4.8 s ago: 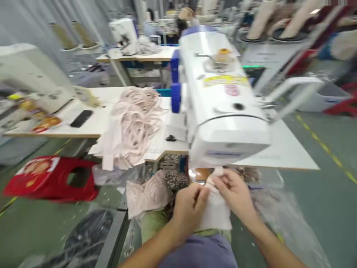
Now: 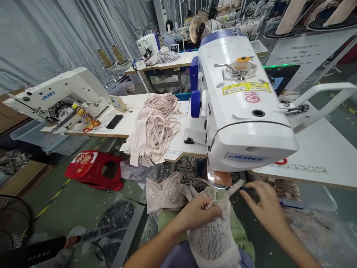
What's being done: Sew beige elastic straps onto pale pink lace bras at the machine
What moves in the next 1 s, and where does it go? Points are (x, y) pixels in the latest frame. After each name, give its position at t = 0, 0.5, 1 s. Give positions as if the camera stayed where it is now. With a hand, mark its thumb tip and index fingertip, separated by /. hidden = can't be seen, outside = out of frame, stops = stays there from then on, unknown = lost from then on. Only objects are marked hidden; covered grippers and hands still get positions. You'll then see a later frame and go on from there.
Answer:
pale pink lace bra: (211, 234) (222, 232) (244, 232)
beige elastic strap: (234, 188) (246, 191) (233, 200)
left hand: (225, 212)/(215, 221) (222, 200)/(212, 208) (232, 217)/(227, 224)
right hand: (239, 192)/(237, 195) (250, 184)/(244, 190) (230, 202)/(222, 206)

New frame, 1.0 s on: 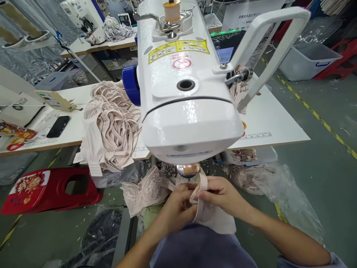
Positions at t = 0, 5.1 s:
left hand: (202, 203)/(199, 211) (198, 182)/(195, 164)

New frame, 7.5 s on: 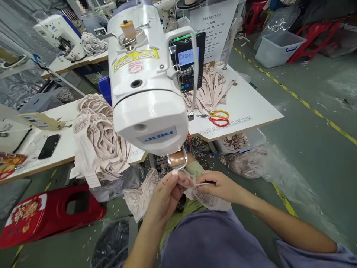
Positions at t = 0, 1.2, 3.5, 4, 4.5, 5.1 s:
pale pink lace bra: (211, 198) (184, 200) hidden (170, 197) (173, 189) (171, 187)
beige elastic strap: (185, 179) (112, 191) hidden (183, 179) (183, 178) (188, 181)
left hand: (178, 173)/(183, 179) (74, 184)/(71, 187) unknown
right hand: (196, 188)/(195, 190) (200, 189)/(210, 197) unknown

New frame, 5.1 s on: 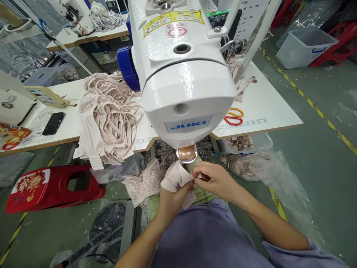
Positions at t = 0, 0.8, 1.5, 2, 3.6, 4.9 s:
pale pink lace bra: (178, 181) (180, 182) (179, 175) (181, 175) (173, 165) (169, 160)
beige elastic strap: (196, 177) (195, 177) (198, 175) (202, 177) (203, 164) hidden
left hand: (195, 179)/(193, 178) (195, 176)/(192, 176) (193, 180)/(193, 181) (196, 181)/(196, 186) (165, 229)/(172, 171) (183, 169)/(190, 153)
right hand: (199, 178)/(196, 182) (195, 177)/(195, 180) (200, 176)/(201, 175) (199, 181)/(197, 181) (201, 172)/(196, 177) (193, 149)/(189, 152)

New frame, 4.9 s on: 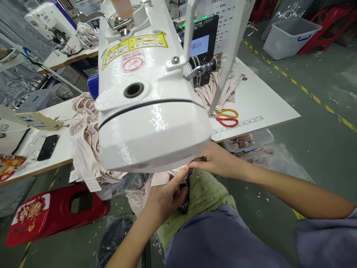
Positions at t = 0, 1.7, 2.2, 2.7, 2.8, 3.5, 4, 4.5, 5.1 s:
pale pink lace bra: (165, 179) hidden hidden hidden hidden (185, 188) (204, 207) (171, 181) (172, 180)
beige elastic strap: hidden hidden hidden hidden hidden (200, 165) (192, 175) (184, 183) (187, 186)
left hand: (181, 185)/(186, 167) (187, 182)/(186, 167) (187, 182)/(184, 163) (188, 181)/(181, 161) (189, 181)/(183, 161) (211, 204)/(192, 183) (194, 191)/(197, 200) (186, 185)/(188, 193) (183, 183)/(188, 196)

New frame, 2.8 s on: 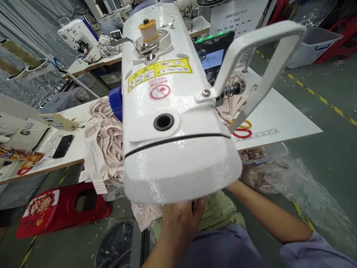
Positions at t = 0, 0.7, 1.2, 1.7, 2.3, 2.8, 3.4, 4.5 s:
pale pink lace bra: hidden (192, 203) (212, 226) (177, 193) (179, 191) (178, 191) (179, 191) (167, 198)
beige elastic strap: hidden (210, 179) (200, 188) (191, 196) (194, 199) (193, 196) (192, 197) (181, 198)
red and yellow scissors: (241, 130) (241, 130) (241, 130) hidden hidden hidden hidden (244, 159)
left hand: (197, 195)/(191, 173) (220, 224)/(200, 198) (202, 206)/(204, 217) (194, 200)/(195, 207) (190, 196)/(195, 210) (191, 200)/(196, 209) (191, 200)/(196, 210) (180, 196)/(184, 206)
right hand: (193, 152)/(194, 147) (209, 191)/(203, 185) (205, 207)/(209, 213) (200, 199)/(195, 192) (198, 199)/(197, 202) (198, 197)/(193, 194) (198, 197)/(195, 196) (241, 153)/(240, 149)

